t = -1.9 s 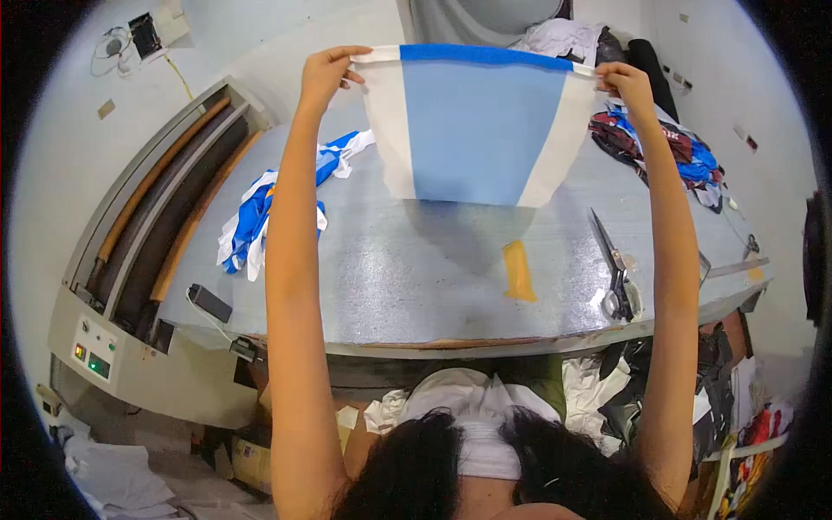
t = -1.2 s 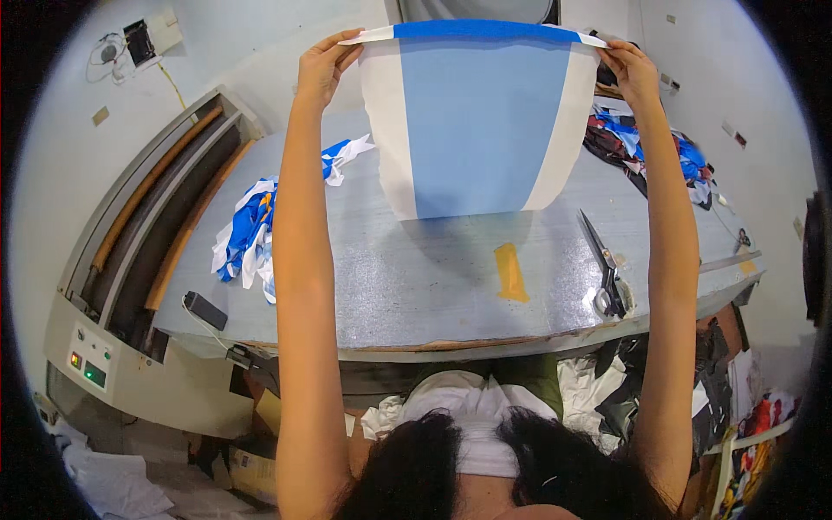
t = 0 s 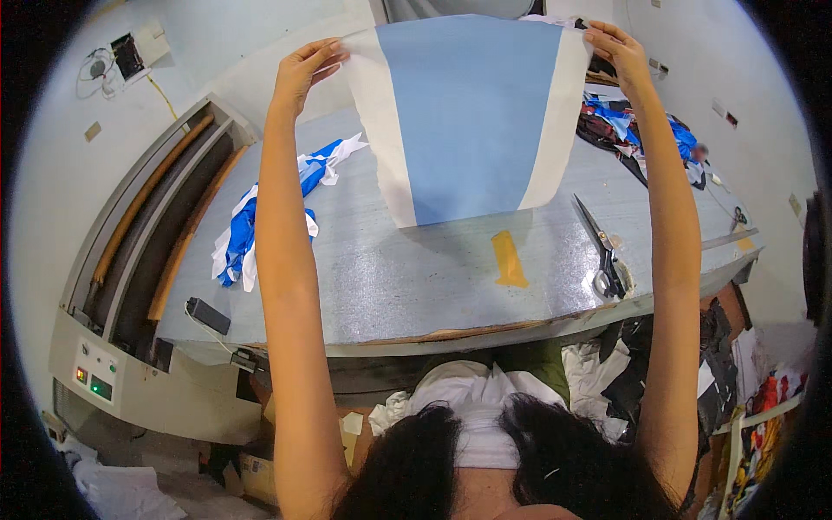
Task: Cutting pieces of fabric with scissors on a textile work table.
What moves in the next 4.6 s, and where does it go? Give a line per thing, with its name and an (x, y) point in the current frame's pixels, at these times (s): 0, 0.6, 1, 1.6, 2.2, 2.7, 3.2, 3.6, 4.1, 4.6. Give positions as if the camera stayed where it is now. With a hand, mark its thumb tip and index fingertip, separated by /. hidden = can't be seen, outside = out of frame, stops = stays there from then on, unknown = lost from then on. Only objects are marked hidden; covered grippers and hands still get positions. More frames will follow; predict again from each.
blue fabric panel with white borders: (468, 122) (468, 142) (471, 247) (470, 251) (452, 242) (458, 237) (465, 240) (465, 251) (458, 253) (460, 255)
large black tailor's scissors: (605, 252) (605, 252) (605, 252) (605, 252) (605, 252) (605, 252) (618, 269) (624, 340) (574, 376) (566, 368)
left hand: (332, 42)/(340, 41) (351, 57)/(347, 66) (380, 331)/(390, 336) (426, 203)/(409, 192) (394, 155)/(383, 148) (482, 239)/(487, 227) (517, 316)/(526, 296) (534, 318)/(538, 302) (526, 317)/(531, 306) (533, 318)/(533, 307)
right hand: (592, 35)/(589, 25) (580, 63)/(574, 53) (590, 303)/(574, 307) (492, 215)/(494, 193) (455, 161)/(460, 146) (609, 258)/(612, 244) (624, 315)/(632, 298) (637, 364)/(632, 371) (585, 426)/(585, 418) (565, 419)/(575, 416)

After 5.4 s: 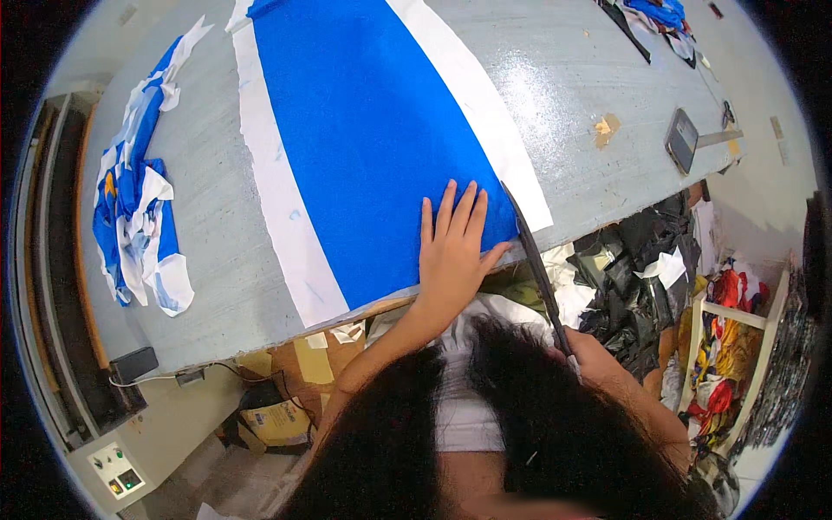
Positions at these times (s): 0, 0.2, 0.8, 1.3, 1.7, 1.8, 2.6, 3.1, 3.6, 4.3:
blue fabric panel with white borders: (374, 146) (371, 147) (367, 149) (367, 144) (367, 141) (367, 139) (362, 117) (357, 116) stops
large black tailor's scissors: (542, 279) (542, 280) (537, 258) (534, 249) (531, 241) (531, 241) (527, 236) (523, 235) (519, 223) (511, 194)
left hand: (504, 245)/(482, 195) (502, 240)/(480, 195) (499, 241)/(465, 190) unknown
right hand: (547, 352)/(553, 344) (546, 351)/(555, 344) (538, 330)/(551, 329) (536, 316)/(550, 313) (530, 302)/(545, 301) (530, 302)/(544, 300) (537, 307)/(537, 291) (524, 292)/(541, 294) (515, 281)/(538, 280) (509, 246)/(535, 254)

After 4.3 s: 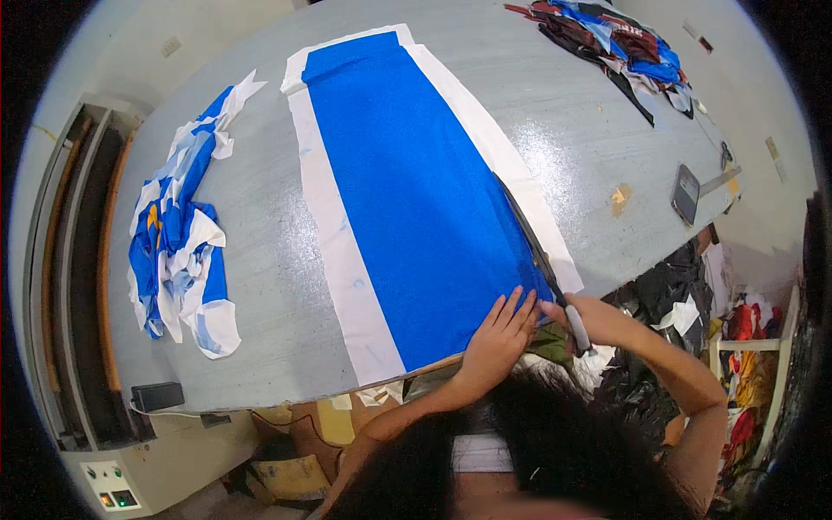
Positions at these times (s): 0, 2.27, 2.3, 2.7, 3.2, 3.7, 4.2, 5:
blue fabric panel with white borders: (410, 192) (397, 182) (398, 182) (397, 183) (399, 182) (401, 172) (428, 204) (422, 207)
large black tailor's scissors: (545, 264) (488, 160) (486, 158) (478, 146) (469, 132) (472, 130) (511, 179) (518, 197)
left hand: (530, 333)/(537, 304) (527, 343)/(539, 313) (527, 343)/(539, 314) (531, 347)/(541, 317) (531, 347)/(542, 317) (529, 316)/(531, 280) (541, 367)/(538, 332) (518, 324)/(512, 286)
right hand: (545, 308)/(564, 314) (487, 190)/(516, 222) (485, 184)/(514, 219) (472, 160)/(501, 199) (464, 149)/(494, 183) (472, 145)/(489, 168) (521, 190)/(515, 213) (515, 222)/(518, 233)

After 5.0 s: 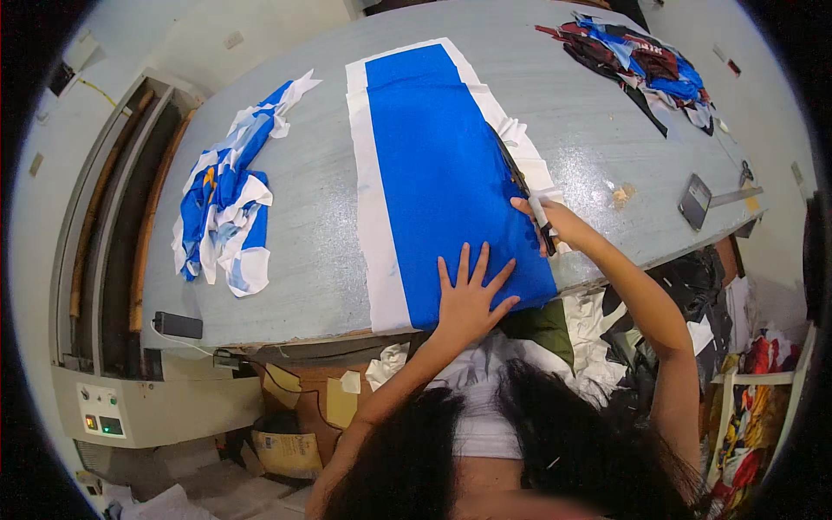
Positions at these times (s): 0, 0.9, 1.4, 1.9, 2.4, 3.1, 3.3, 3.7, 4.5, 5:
large black tailor's scissors: (521, 182) (519, 182) (513, 166) (504, 154) (497, 141) (495, 135) (489, 124) (487, 120) (476, 104) (474, 97)
left hand: (517, 299)/(513, 262) (521, 323)/(522, 279) unknown
right hand: (515, 200)/(524, 218) (511, 198)/(526, 224) (504, 178)/(524, 208) (491, 163)/(512, 190) (483, 151)/(505, 182) (478, 141)/(503, 167) (476, 133)/(500, 162) (476, 130)/(499, 151) (462, 112)/(487, 134) (461, 105)/(484, 121)

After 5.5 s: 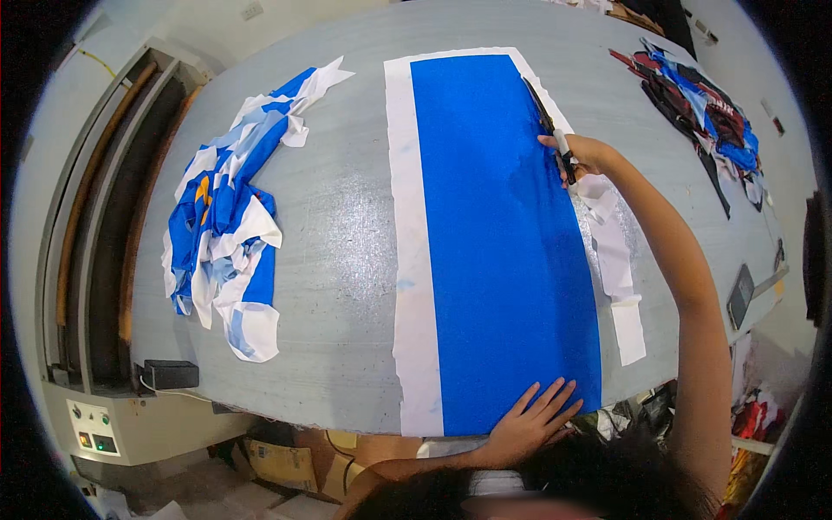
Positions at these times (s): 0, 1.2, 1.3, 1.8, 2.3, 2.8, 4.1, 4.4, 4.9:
blue fabric panel with white borders: (498, 231) (494, 224) (494, 226) (491, 223) (489, 221) (484, 225) (503, 242) (523, 236) (418, 245)
large black tailor's scissors: (549, 125) (536, 97) (535, 99) (535, 90) (527, 81) (556, 102) (709, 358) (693, 329) (686, 327)
white fabric offcut strip: (608, 237) (608, 237) (608, 237) (608, 237) (608, 237) (598, 214) hidden hidden hidden
right hand: (536, 136)/(552, 156) (525, 106)/(542, 130) (524, 106)/(541, 130) (524, 93)/(544, 122) (516, 83)/(541, 110) (545, 106)/(550, 120) (691, 381)/(684, 396) (678, 355)/(677, 364) (670, 368)/(679, 373)

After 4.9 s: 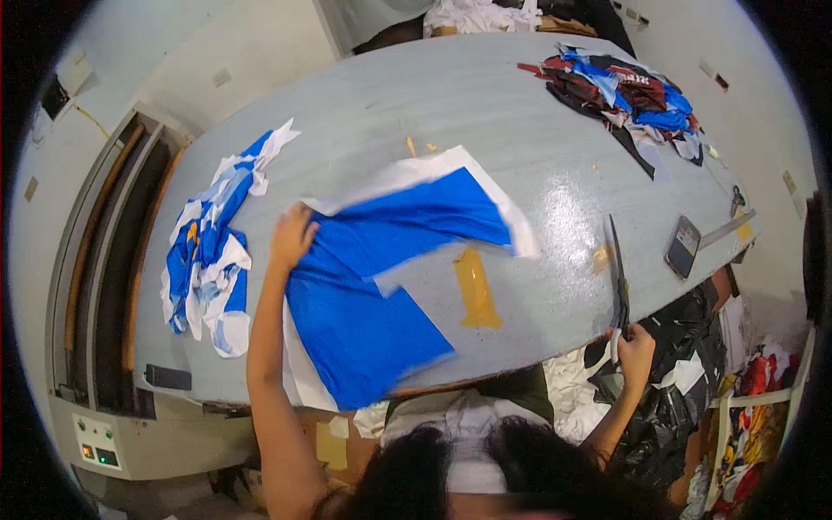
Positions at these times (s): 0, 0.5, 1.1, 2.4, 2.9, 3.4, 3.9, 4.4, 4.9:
blue fabric panel with white borders: (358, 257) (335, 231) (347, 222) (389, 221) (370, 260) (370, 259) (379, 229) (379, 234) (379, 238)
large black tailor's scissors: (621, 289) (624, 269) (614, 231) (611, 233) (608, 235) (603, 291) (568, 359) (540, 345) (534, 345)
left hand: (327, 241)/(323, 220) (287, 288)/(290, 263) (435, 202)/(428, 168) (367, 258)/(348, 232) (291, 289)/(287, 261) (460, 209)/(456, 184) (502, 233)/(505, 200) (503, 272)/(508, 238) (504, 273)/(506, 233)
right hand: (612, 331)/(628, 336) (618, 301)/(629, 303) (595, 266)/(603, 269) (595, 271)/(602, 274) (601, 268)/(616, 266) (617, 315)/(609, 335) (577, 397)/(569, 415) (535, 385)/(538, 394) (519, 390)/(530, 400)

